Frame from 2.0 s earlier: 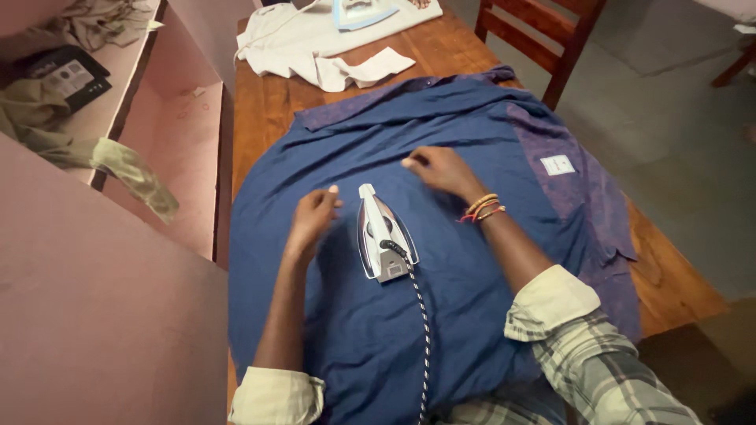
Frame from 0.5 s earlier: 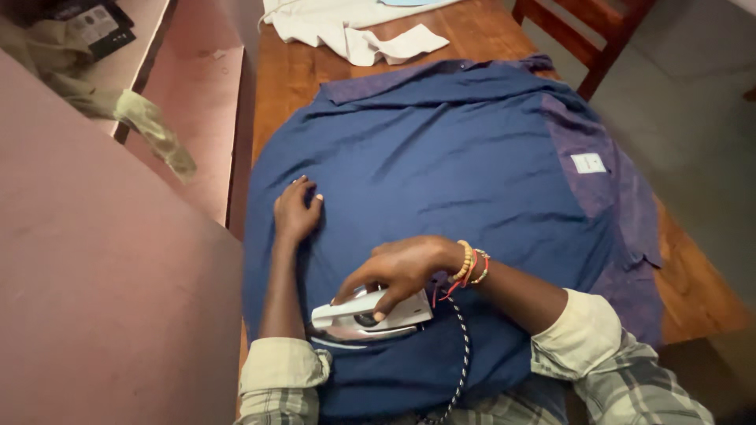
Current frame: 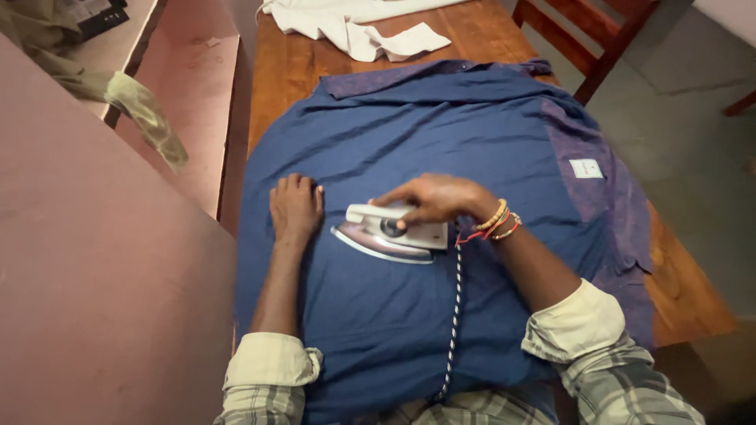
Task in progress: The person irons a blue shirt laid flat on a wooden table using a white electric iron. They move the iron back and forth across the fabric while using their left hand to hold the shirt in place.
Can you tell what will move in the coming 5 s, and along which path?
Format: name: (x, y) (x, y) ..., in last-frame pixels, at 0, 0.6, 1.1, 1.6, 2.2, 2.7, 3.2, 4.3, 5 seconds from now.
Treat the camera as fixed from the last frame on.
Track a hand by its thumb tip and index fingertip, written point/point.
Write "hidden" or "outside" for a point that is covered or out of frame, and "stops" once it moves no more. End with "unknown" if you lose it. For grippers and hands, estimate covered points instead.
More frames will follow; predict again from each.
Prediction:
white electric iron: (393, 234) (449, 168) (518, 135) (418, 217) (386, 304) (377, 262) (399, 213) (478, 155) (401, 287)
right hand: (399, 230)/(372, 203) (450, 156)/(445, 128) (521, 119)/(536, 108) (440, 202)/(425, 182) (385, 295)/(376, 282) (363, 243)/(377, 239) (388, 191)/(406, 190) (477, 123)/(492, 133) (382, 265)/(388, 259)

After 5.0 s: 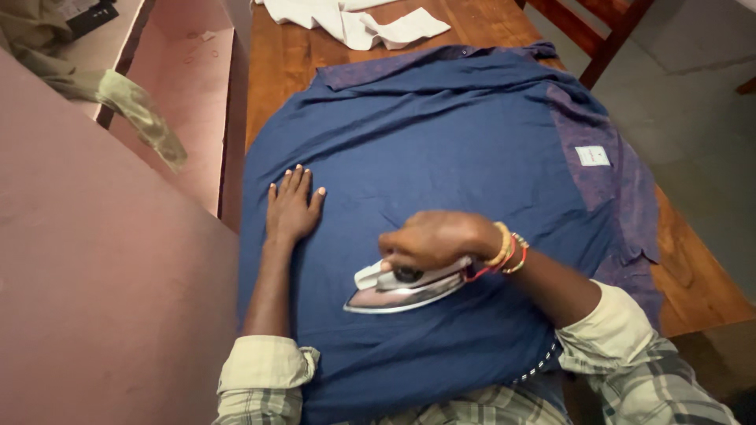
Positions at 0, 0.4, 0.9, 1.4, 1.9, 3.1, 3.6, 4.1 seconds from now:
white electric iron: (405, 284) (393, 259) (441, 244) (465, 202) (491, 173) (485, 157) (398, 301) (402, 244)
right hand: (385, 264)/(392, 257) (379, 239)/(389, 231) (442, 224)/(456, 220) (465, 178)/(481, 179) (489, 148)/(505, 148) (472, 136)/(482, 129) (391, 294)/(392, 281) (391, 234)/(390, 222)

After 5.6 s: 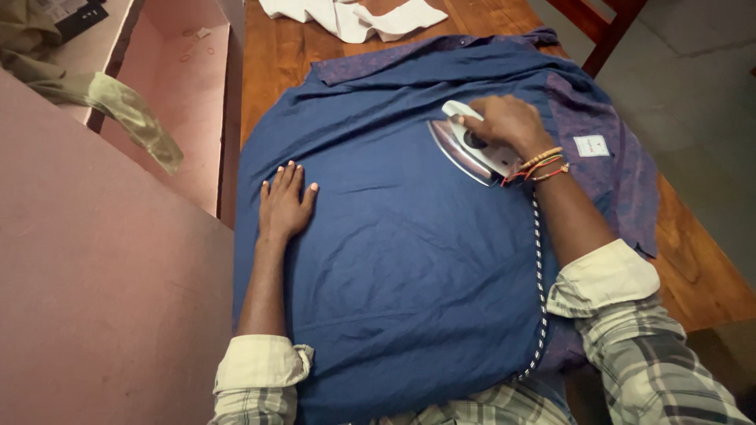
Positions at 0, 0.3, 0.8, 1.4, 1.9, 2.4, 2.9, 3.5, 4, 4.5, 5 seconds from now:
white electric iron: (471, 145) (495, 135) (510, 131) (414, 284) (420, 215) (435, 179) (441, 153) (485, 128) (491, 143) (402, 255) (389, 278)
right hand: (459, 119)/(467, 111) (484, 107)/(493, 102) (499, 105)/(511, 106) (409, 279)/(389, 267) (413, 205)/(403, 186) (428, 159)/(423, 146) (438, 127)/(442, 120) (485, 99)/(496, 96) (476, 123)/(482, 107) (386, 241)/(382, 222) (378, 244)/(374, 228)

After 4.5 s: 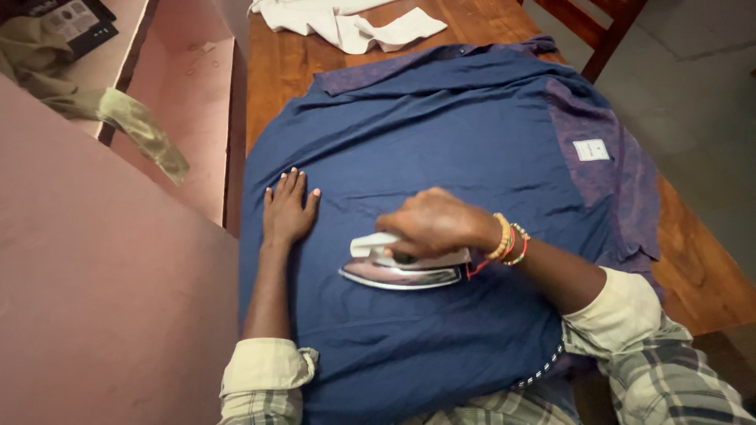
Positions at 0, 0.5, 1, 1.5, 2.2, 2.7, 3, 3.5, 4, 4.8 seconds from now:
white electric iron: (404, 263) (391, 287) (391, 287) (391, 287) (391, 287) (391, 287) (391, 287) (391, 287) (391, 287) (357, 280)
left hand: (317, 192)/(300, 172) (316, 191)/(300, 171) (318, 188)/(302, 168) (320, 190)/(304, 169) (314, 199)/(302, 193) (307, 196)/(293, 176) (307, 193)/(293, 173) (304, 195)/(288, 193) (302, 199)/(282, 184) (301, 198)/(282, 185)
right hand: (387, 250)/(383, 232) (379, 254)/(375, 238) (454, 170)/(462, 141) (464, 153)/(470, 125) (467, 144)/(474, 116) (467, 145)/(474, 118) (466, 146)/(474, 119) (444, 144)/(451, 117) (407, 277)/(384, 250) (368, 275)/(347, 253)

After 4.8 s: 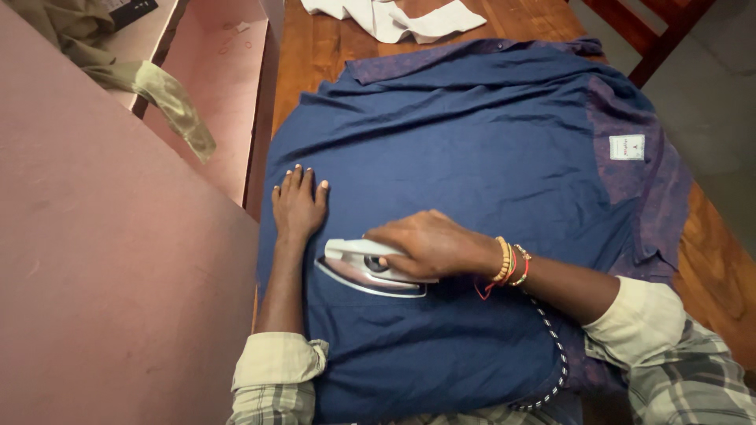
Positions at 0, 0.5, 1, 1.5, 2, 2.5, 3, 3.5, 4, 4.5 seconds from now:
white electric iron: (376, 267) (420, 227) (449, 197) (469, 173) (491, 152) (518, 140) (454, 215) (449, 266) (439, 253) (443, 215)
right hand: (388, 261)/(368, 238) (432, 220)/(418, 198) (455, 192)/(447, 170) (476, 167)/(471, 146) (495, 144)/(494, 124) (516, 130)/(527, 115) (476, 206)/(459, 183) (475, 249)/(445, 236) (446, 245)/(433, 229) (445, 198)/(438, 184)

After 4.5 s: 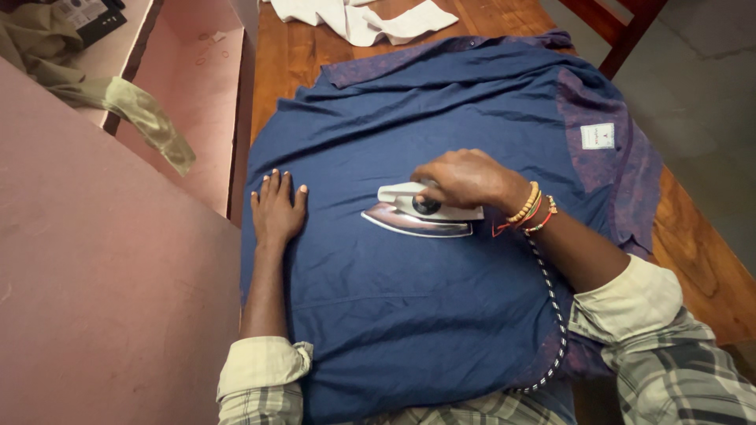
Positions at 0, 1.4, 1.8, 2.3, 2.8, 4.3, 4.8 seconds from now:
white electric iron: (424, 211) (473, 149) (495, 138) (409, 209) (377, 249) (412, 160) (455, 131)
left hand: (303, 188)/(284, 172) (303, 188)/(285, 172) (305, 189)/(287, 173) (320, 187)/(320, 181) (322, 187)/(322, 182) (319, 188)/(305, 169) (319, 188)/(306, 169)
right hand: (422, 195)/(416, 181) (466, 127)/(477, 116) (487, 113)/(502, 110) (408, 191)/(406, 175) (372, 240)/(369, 219) (415, 150)/(411, 133) (456, 117)/(458, 99)

